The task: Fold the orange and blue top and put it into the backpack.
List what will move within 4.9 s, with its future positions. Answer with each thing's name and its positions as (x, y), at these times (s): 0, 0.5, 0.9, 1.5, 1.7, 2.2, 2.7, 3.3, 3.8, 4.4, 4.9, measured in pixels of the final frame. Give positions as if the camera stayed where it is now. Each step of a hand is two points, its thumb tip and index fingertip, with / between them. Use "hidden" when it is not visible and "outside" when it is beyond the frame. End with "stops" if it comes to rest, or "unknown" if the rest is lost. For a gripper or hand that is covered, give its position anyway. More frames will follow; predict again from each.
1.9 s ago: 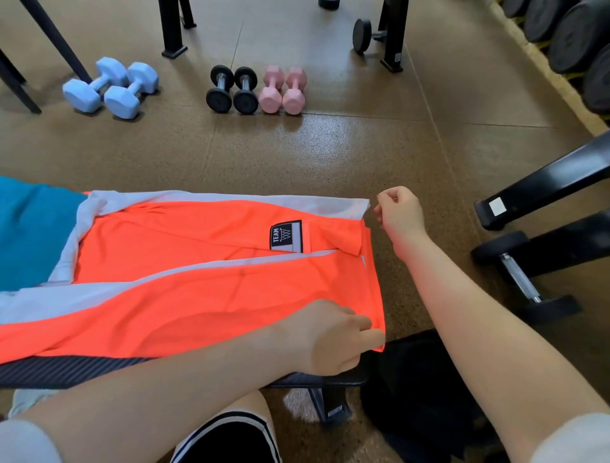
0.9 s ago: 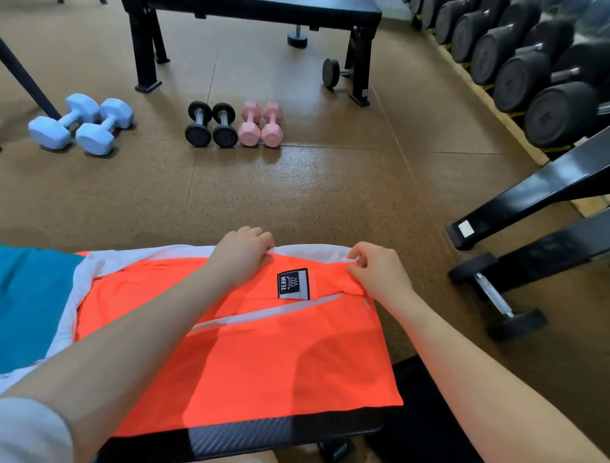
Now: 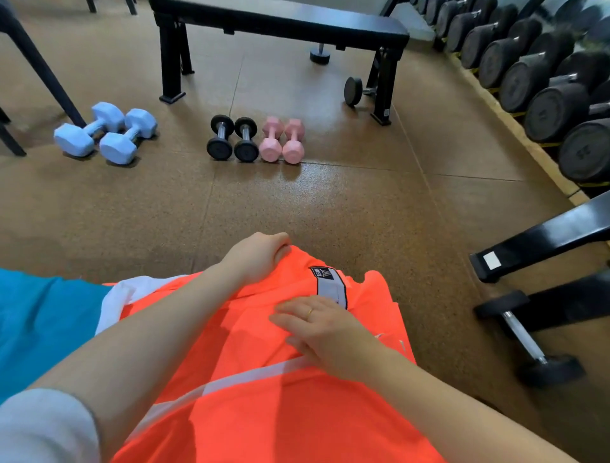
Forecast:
orange and blue top: (214, 358) (227, 354) (225, 343) (231, 339) (232, 337) (224, 346) (169, 377) (182, 385) (192, 426) outside (89, 437)
left hand: (289, 244)/(280, 247) (295, 265)/(286, 252) (290, 241)/(286, 244) (304, 251)/(279, 258) (295, 244)/(284, 250) (288, 253)/(290, 244) (314, 393)/(312, 359) (385, 454)/(385, 456) outside outside (133, 452)/(109, 459)
right hand: (292, 336)/(280, 318) (357, 252)/(359, 274) (351, 255)/(346, 246) (349, 256)/(337, 248) (358, 236)/(348, 223) (381, 219)/(380, 222) (405, 310)/(403, 317) (383, 302)/(390, 307) (419, 347)/(414, 358) (422, 348)/(422, 330) (189, 301)/(189, 306)

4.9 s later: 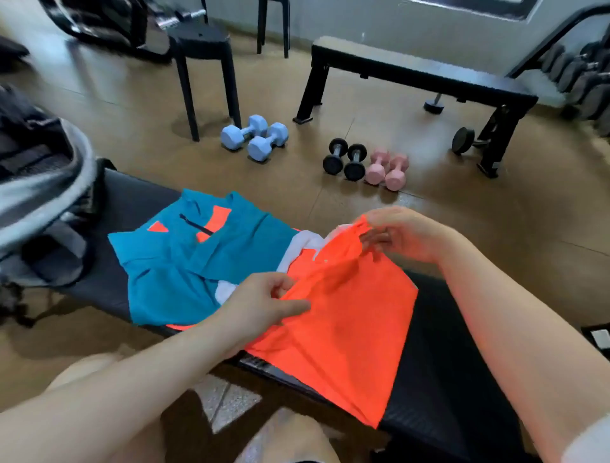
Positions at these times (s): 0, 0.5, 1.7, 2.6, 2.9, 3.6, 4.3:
orange and blue top: (286, 286) (217, 268) (224, 277) (233, 268) (254, 287) (269, 328) (226, 294)
left hand: (310, 304)/(299, 300) (134, 259)/(139, 249) (193, 307)/(184, 248) (277, 364)/(273, 357) (278, 389)/(278, 371) (258, 406)/(259, 384) (133, 283)/(139, 284)
right hand: (360, 228)/(355, 233) (211, 194)/(215, 197) (234, 222)/(237, 204) (329, 247)/(339, 255) (356, 272)/(352, 261) (359, 275)/(362, 271) (255, 208)/(265, 218)

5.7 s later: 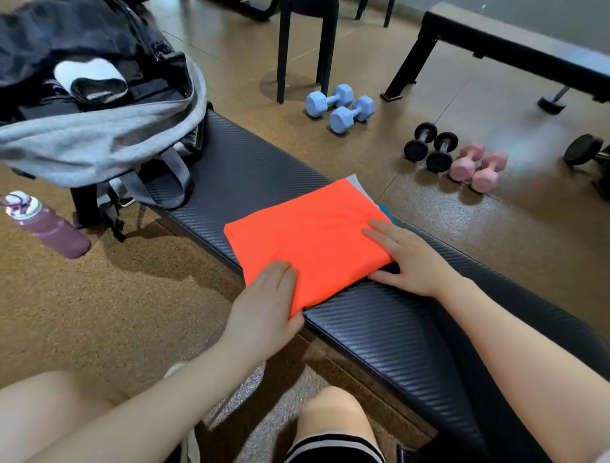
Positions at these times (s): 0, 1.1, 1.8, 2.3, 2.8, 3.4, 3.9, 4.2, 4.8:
orange and blue top: (305, 243) (335, 251) (332, 219) (330, 193) (293, 186) (280, 200) (164, 111) (95, 88) (119, 108)
left hand: (299, 322)/(291, 280) (290, 203)/(291, 203) (329, 252)/(356, 206) (337, 241)/(362, 207) (298, 171)/(300, 172) (292, 180)/(279, 187) (199, 112)/(197, 100) (87, 52)/(77, 33) (49, 124)/(33, 125)
right hand: (368, 274)/(363, 231) (396, 213)/(404, 216) (388, 224)/(399, 233) (376, 189)/(385, 177) (247, 206)/(276, 207) (278, 234)/(295, 173) (214, 90)/(223, 108) (120, 78)/(130, 73) (131, 96)/(162, 106)

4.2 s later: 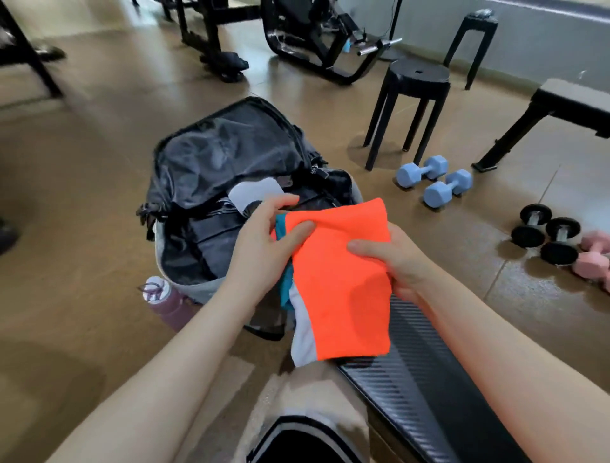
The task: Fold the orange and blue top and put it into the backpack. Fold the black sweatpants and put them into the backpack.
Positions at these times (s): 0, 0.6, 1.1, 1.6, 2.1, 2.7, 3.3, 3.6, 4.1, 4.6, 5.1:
orange and blue top: (338, 282) (286, 231) (274, 225) (285, 219) (291, 220) stops
left hand: (313, 222)/(305, 203) (253, 282)/(234, 278) (294, 258)/(296, 225) (279, 244)/(300, 220) (455, 308)/(469, 288) outside outside outside unknown
right hand: (344, 252)/(336, 230) (293, 215)/(311, 218) (310, 249)/(319, 248) (357, 251)/(359, 254) (447, 344)/(441, 321) outside outside outside unknown

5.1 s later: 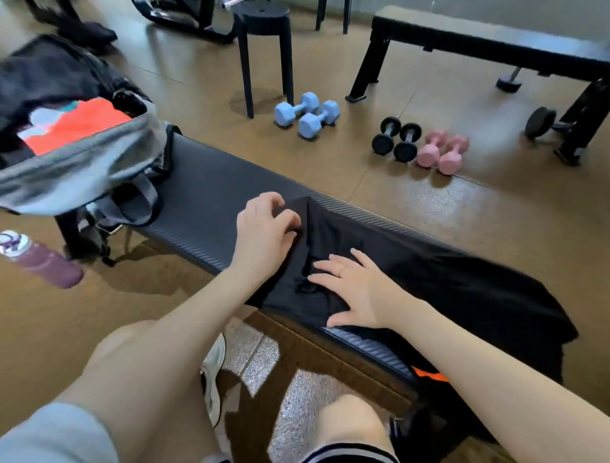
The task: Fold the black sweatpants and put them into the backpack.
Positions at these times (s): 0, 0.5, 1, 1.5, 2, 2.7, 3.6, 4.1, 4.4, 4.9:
black zip top with orange stripes: (419, 291) (402, 294) (409, 283) (400, 277) outside (481, 329) (266, 248) (303, 251) (298, 240) (313, 254)
left hand: (290, 232)/(296, 222) (285, 252)/(292, 237) (318, 254)/(310, 215) (302, 229)/(311, 232) outside (435, 262)/(437, 264) (141, 205)/(128, 184) (249, 219)/(232, 193) (330, 267)/(328, 259) (418, 345)/(408, 336)
right hand: (323, 320)/(311, 278) (363, 243)/(370, 251) (394, 190)/(391, 197) (412, 211)/(413, 211) outside (501, 199)/(493, 197) (220, 160)/(234, 145) (328, 235)/(343, 213) (413, 274)/(427, 254) (490, 310)/(499, 305)

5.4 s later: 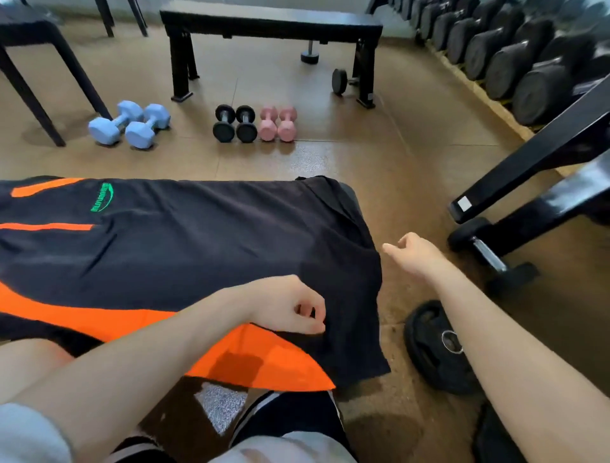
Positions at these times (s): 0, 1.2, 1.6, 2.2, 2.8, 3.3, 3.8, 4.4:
black zip top with orange stripes: (191, 267) (212, 253) (212, 253) (212, 253) (212, 253) (183, 254) (229, 243) (216, 251)
left hand: (321, 325)/(317, 323) (290, 187)/(274, 172) (269, 188)/(256, 179) (123, 243)/(109, 230) outside outside (38, 334)/(29, 335) (58, 383)/(59, 386)
right hand: (386, 246)/(396, 250) (334, 161)/(338, 159) (339, 186)/(351, 169) (203, 232)/(209, 204) (104, 285)/(123, 255) (94, 282)/(114, 246) (149, 346)/(155, 352) (149, 357)/(145, 368)

